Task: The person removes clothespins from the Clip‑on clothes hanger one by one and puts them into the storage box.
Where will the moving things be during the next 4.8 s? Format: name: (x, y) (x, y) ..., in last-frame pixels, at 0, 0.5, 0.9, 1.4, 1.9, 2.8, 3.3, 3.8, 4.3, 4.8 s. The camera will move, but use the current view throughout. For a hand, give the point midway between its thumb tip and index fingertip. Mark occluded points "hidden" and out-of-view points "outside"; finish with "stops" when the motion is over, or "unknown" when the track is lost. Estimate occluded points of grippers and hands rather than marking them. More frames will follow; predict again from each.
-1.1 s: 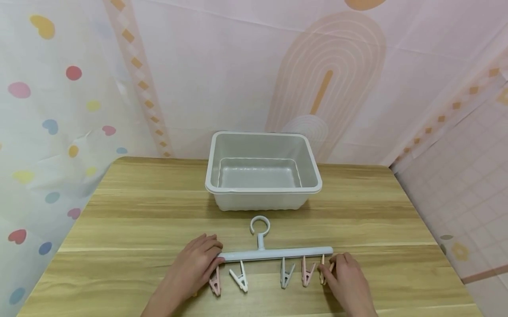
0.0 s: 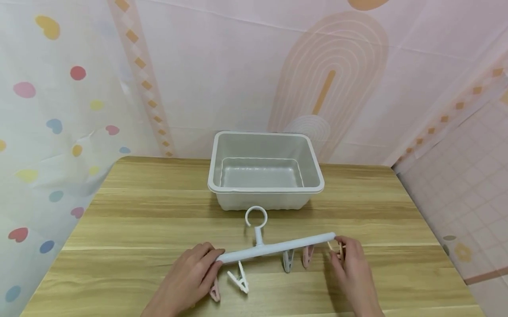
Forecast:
light blue clip hanger: (261, 250) (260, 250) (258, 251) (255, 252) (249, 251) (243, 251) stops
peach clothespin: (337, 250) (341, 246) (340, 245) (339, 241) (336, 235) (329, 236) (327, 236) (332, 237) (332, 232) (332, 231)
pink clothespin: (307, 256) (306, 250) (307, 246) (304, 242) (301, 243) (298, 243) (300, 241) (296, 238) (293, 239) (292, 240)
left hand: (211, 256) (212, 260) (219, 260) (219, 266) (216, 262) (210, 260) (212, 258) (214, 259) stops
right hand: (321, 244) (324, 238) (324, 236) (322, 233) (320, 229) (314, 238) (309, 237) (309, 231) (312, 231) (314, 230)

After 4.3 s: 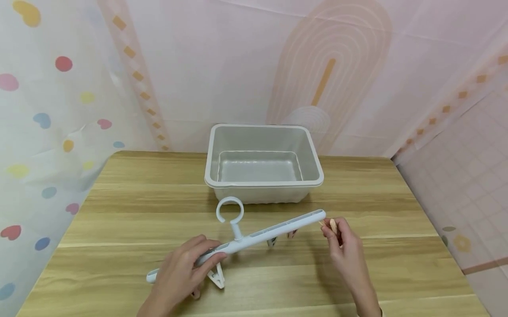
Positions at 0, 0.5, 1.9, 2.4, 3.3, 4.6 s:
peach clothespin: (331, 226) (331, 225) (328, 229) (317, 227) (326, 207) (303, 169)
pink clothespin: (292, 233) (291, 235) (295, 233) (295, 229) (281, 233) (280, 244)
right hand: (311, 226) (313, 225) (307, 221) (301, 221) (307, 209) (289, 167)

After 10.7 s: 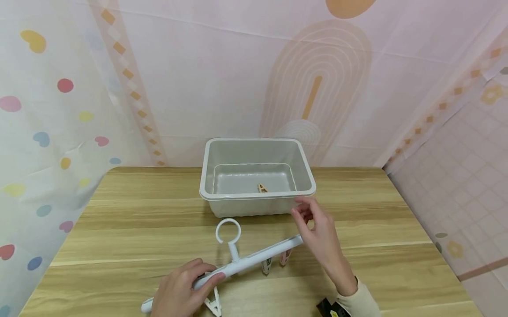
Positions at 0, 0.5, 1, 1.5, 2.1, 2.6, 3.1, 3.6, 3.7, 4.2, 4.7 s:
right hand: (281, 205) (282, 213) (284, 219) (284, 225) (284, 234) (282, 242) (277, 248) (270, 251) stops

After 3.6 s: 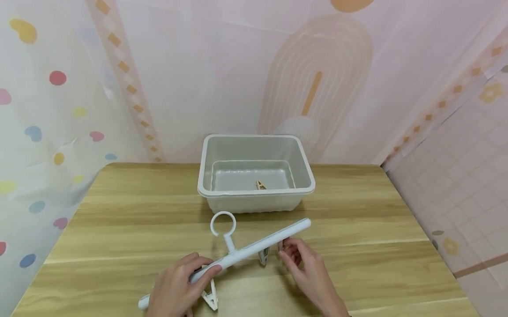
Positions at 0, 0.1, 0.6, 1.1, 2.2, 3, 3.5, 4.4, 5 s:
pink clothespin: (281, 247) (282, 246) (283, 246) (285, 246) (288, 246) (290, 246) (290, 245) (294, 241) (292, 239)
right hand: (268, 248) (268, 249) (270, 248) (270, 248) (272, 246) (276, 241) (275, 241) (279, 246) (275, 242)

